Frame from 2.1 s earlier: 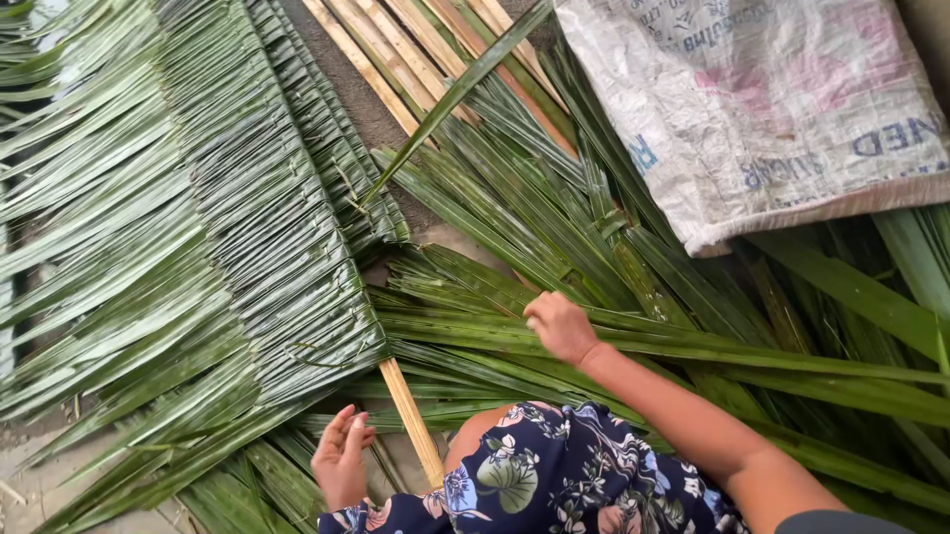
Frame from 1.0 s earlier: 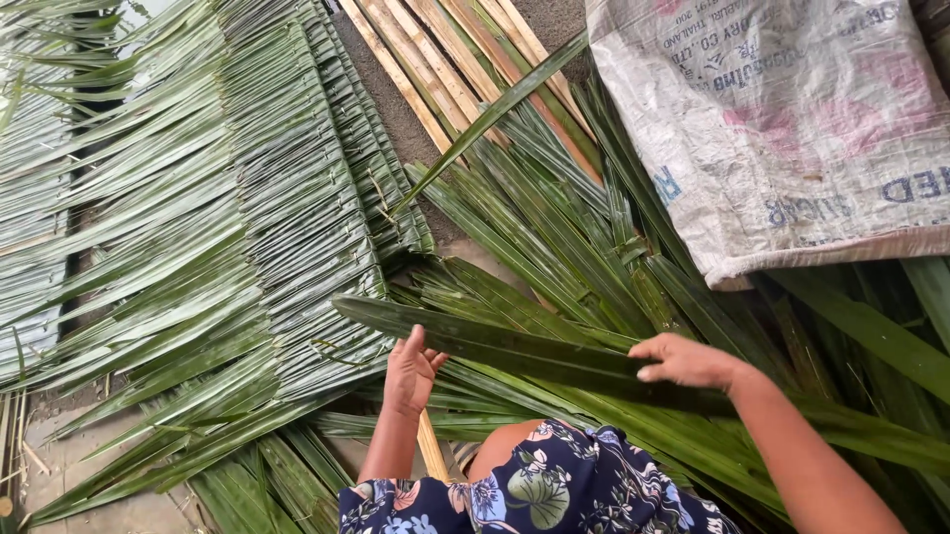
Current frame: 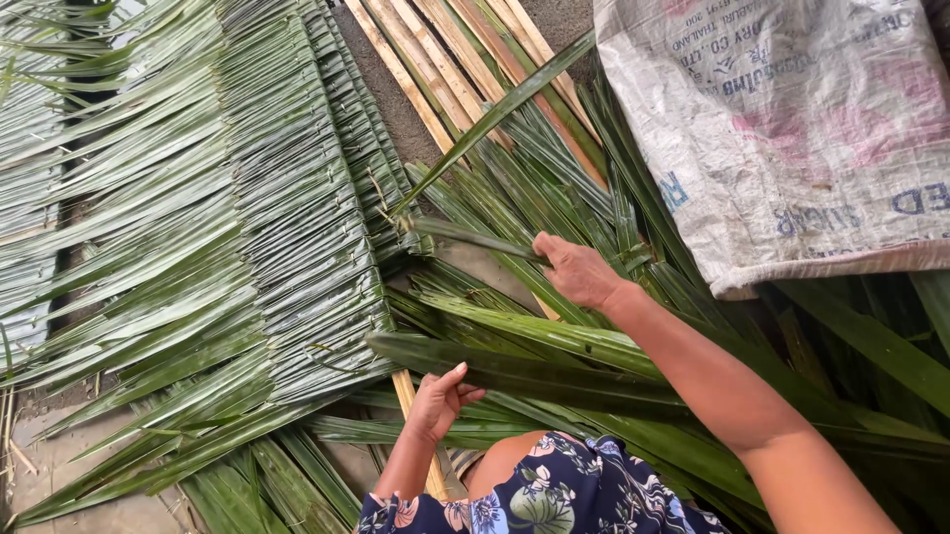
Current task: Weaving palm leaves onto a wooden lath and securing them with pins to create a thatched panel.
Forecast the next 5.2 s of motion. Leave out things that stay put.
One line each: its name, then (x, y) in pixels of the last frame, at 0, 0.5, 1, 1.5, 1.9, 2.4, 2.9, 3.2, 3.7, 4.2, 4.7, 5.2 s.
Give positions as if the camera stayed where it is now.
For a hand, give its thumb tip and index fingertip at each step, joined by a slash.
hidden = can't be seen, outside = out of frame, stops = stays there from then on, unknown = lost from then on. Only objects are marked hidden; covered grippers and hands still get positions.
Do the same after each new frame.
long green palm leaf: (609, 389) (623, 358) (620, 357) (618, 373) (606, 374) (556, 387) (560, 385) (518, 365) (501, 366) (487, 363) (471, 367) (319, 357)
long green palm leaf: (623, 297) (630, 346) (627, 345) (628, 310) (595, 295) (595, 295) (595, 295) hidden hidden hidden hidden hidden
broad green palm leaf: hidden hidden hidden hidden (626, 358) (599, 348) (613, 351) (559, 343) (517, 348) (505, 354) (488, 355) (324, 336)
left hand: (459, 370)/(465, 375) (475, 307)/(474, 298) (458, 308)/(460, 306) (458, 323)/(461, 326) (450, 308)/(451, 312) (446, 339)/(444, 342) (443, 329)/(442, 331) (447, 313)/(439, 315) (423, 308)/(416, 308) (422, 312)/(408, 312) (390, 321)/(367, 312) (161, 440)/(127, 449)
right hand: (548, 269)/(542, 255) (488, 332)/(505, 277) (515, 339)/(522, 290) (545, 294)/(562, 250) (488, 360)/(499, 312) (498, 348)/(490, 308) (536, 319)/(530, 293) (501, 326)/(494, 301) (461, 339)/(462, 314) (452, 344)/(458, 323) (445, 353)/(445, 325) (376, 347)/(353, 331)

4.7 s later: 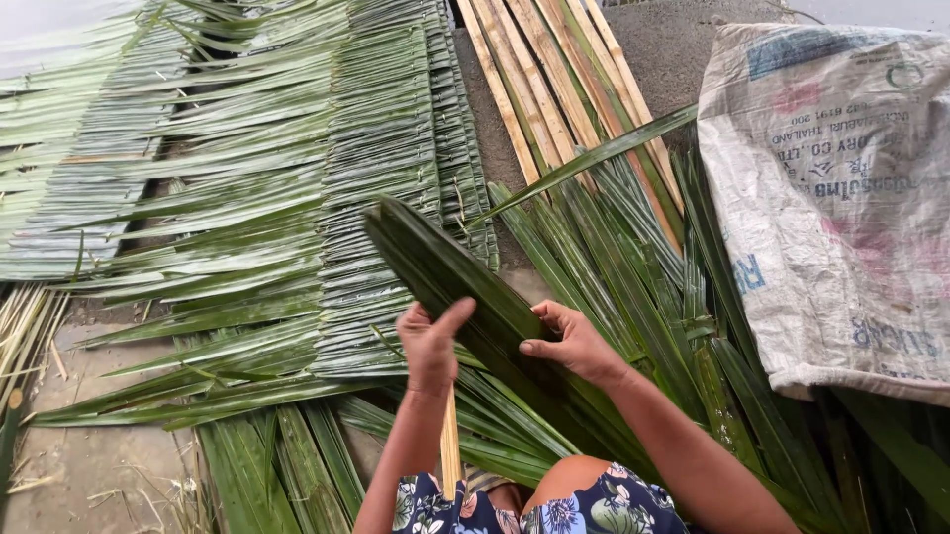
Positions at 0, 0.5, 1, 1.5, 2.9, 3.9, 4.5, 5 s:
long green palm leaf: (542, 371) (415, 319) (538, 385) (546, 390) (523, 382) stops
broad green palm leaf: (564, 363) (436, 298) (541, 374) (550, 379) (526, 372) stops
left hand: (476, 306)/(455, 292) (243, 357)/(210, 355) (385, 392)/(374, 405) (392, 387)/(379, 391) (430, 381)/(412, 382) (435, 382)/(417, 382) stops
right hand: (516, 351)/(521, 326) (471, 323)/(450, 303) (500, 390)/(499, 381) (501, 390)/(500, 380) (478, 393)/(477, 381) (480, 393)/(480, 381) (483, 392)/(485, 381) (470, 378)/(467, 351)

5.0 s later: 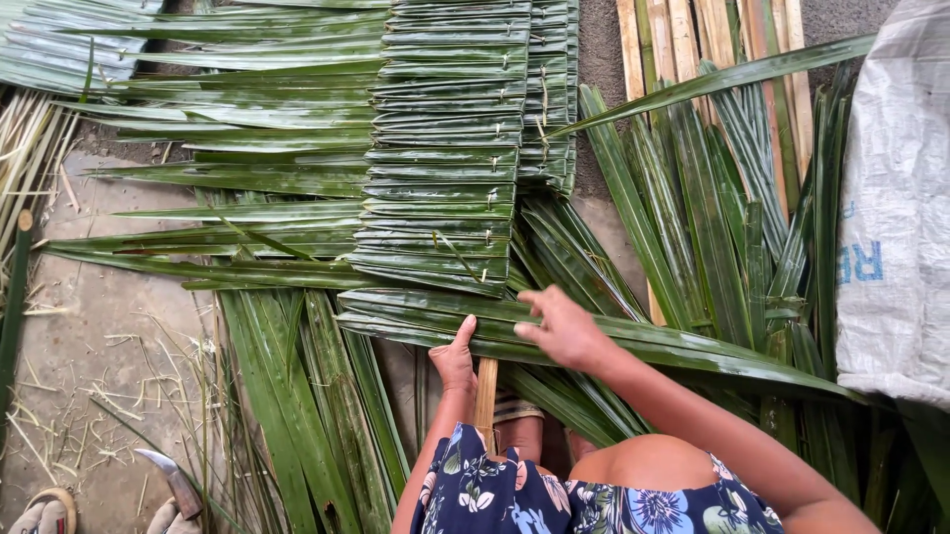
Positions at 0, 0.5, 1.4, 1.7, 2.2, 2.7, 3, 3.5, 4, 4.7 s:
long green palm leaf: (579, 338) (582, 342) (498, 320) (478, 320) (379, 321) (389, 318) (388, 317) (379, 318) stops
broad green palm leaf: (586, 329) (590, 334) (505, 308) (492, 308) (377, 309) (387, 304) (387, 304) (379, 304) (378, 302) (381, 296)
thatched palm panel on wooden lath: (427, 136) (427, 136) (427, 136) (427, 136) (436, 134) (441, 138) (449, 137) stops
left hand: (476, 318)/(458, 315) (471, 315)/(456, 318) (470, 310)/(463, 322) (441, 340)/(488, 330) (245, 309)/(194, 303) (477, 314)/(469, 315) (479, 311)/(465, 316) (474, 310)/(463, 317) (477, 307)/(469, 315) (471, 315)/(477, 316)
right hand: (523, 330)/(522, 297) (514, 339)/(532, 322) (482, 312)/(485, 310) (482, 318)/(484, 321) (492, 318)/(496, 315) (498, 317)/(504, 312) (494, 309)/(508, 305) (518, 295)/(509, 284) (510, 368)/(522, 380) (513, 358)/(506, 369)

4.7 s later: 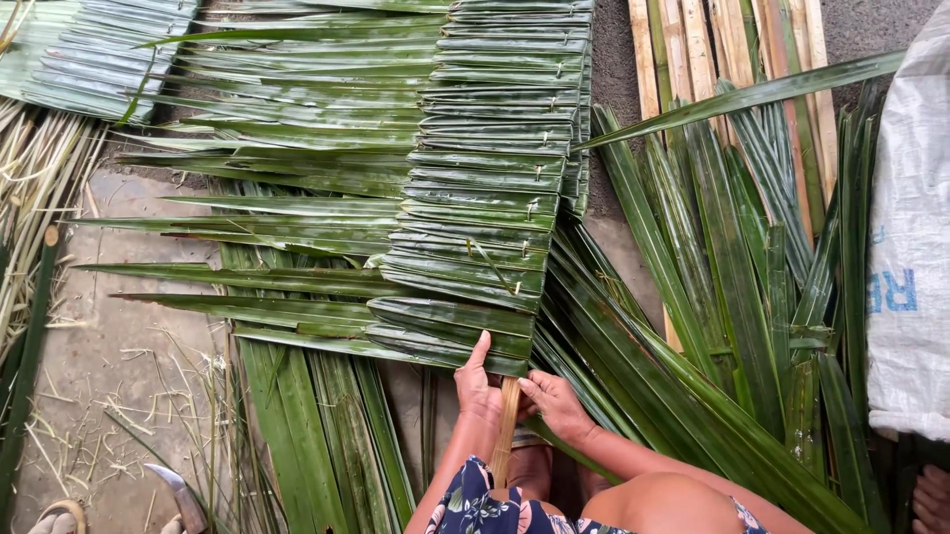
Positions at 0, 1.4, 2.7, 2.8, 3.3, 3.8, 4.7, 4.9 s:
left hand: (482, 337)/(488, 339) (484, 323)/(480, 332) (475, 332)/(472, 339) (476, 333)/(472, 340) (478, 332)/(476, 341) (483, 320)/(480, 330) (488, 315)/(482, 323) (491, 319)/(488, 331)
right hand: (522, 384)/(516, 394) (525, 332)/(520, 349) (514, 325)/(508, 324) (514, 325)/(508, 326) (520, 362)/(513, 363) (520, 342)/(516, 345) (516, 365)/(520, 363) (516, 368)/(517, 367)

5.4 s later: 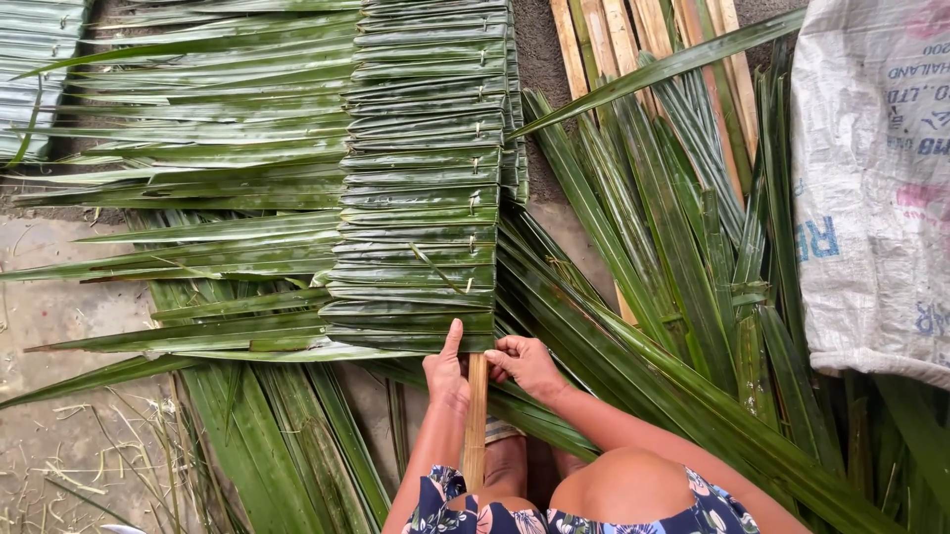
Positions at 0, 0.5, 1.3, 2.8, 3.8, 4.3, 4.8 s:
left hand: (459, 321)/(460, 340) (462, 317)/(448, 326) (466, 315)/(451, 321) (470, 319)/(459, 313) (454, 303)/(446, 322) (462, 310)/(450, 315) (449, 316)/(457, 311)
right hand: (488, 354)/(488, 352) (474, 320)/(469, 317) (486, 317)/(484, 321) (474, 297)/(477, 296) (477, 307)/(479, 302) (468, 300)/(473, 297) (464, 302)/(470, 300)

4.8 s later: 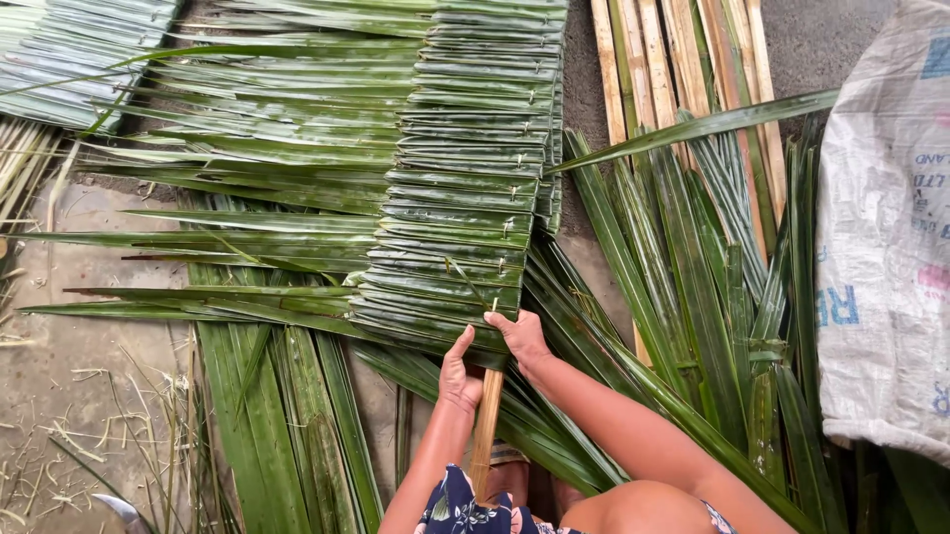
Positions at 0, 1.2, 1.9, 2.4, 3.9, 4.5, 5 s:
thin stitching strip: (466, 282) (472, 275) (504, 260) (499, 336) (477, 326) (468, 322) (468, 314)
left hand: (473, 326)/(479, 324) (487, 320)/(476, 333) (482, 319)/(471, 333) (481, 322)/(468, 336) (471, 319)/(465, 334) (470, 312)/(461, 323) (465, 307)/(456, 321)
right hand: (488, 315)/(493, 315) (449, 275)/(451, 266) (504, 239)/(508, 235) (498, 315)/(495, 313) (500, 313)/(497, 311) (486, 330)/(481, 317) (492, 316)/(494, 328)

